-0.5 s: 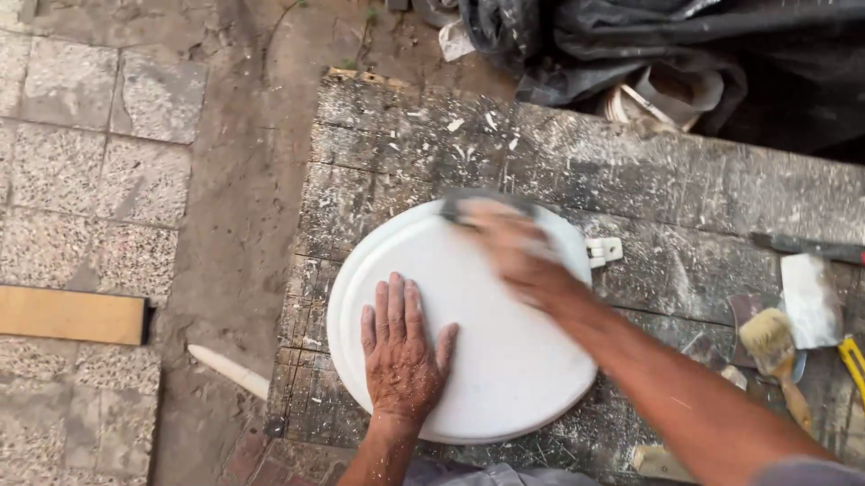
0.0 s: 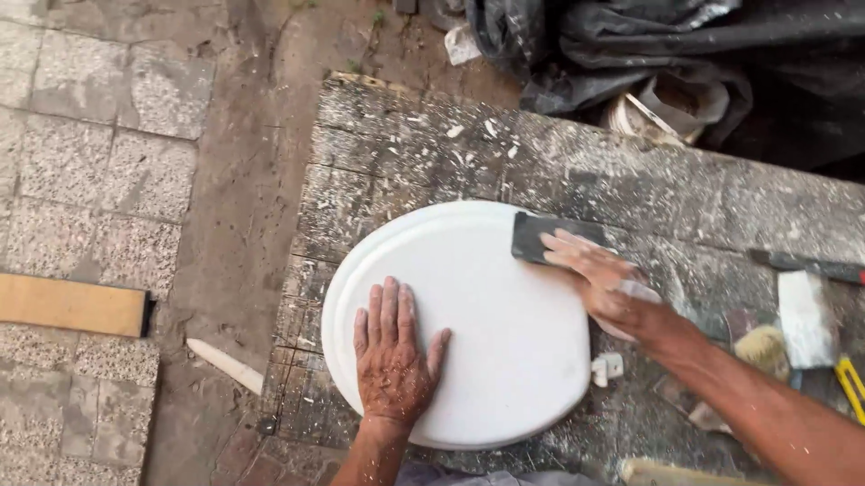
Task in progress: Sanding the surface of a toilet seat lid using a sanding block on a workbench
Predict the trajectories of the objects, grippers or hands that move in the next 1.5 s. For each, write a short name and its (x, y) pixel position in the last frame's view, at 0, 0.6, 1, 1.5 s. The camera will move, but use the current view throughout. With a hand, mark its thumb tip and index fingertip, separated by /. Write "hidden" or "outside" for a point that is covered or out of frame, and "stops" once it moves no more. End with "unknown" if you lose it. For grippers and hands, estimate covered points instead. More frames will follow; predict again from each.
dark sanding block: (558, 240) (567, 253) (431, 222) (498, 219)
right hand: (562, 281)/(537, 255) (567, 284)/(545, 268) (442, 255)/(419, 244) (501, 246)/(476, 227)

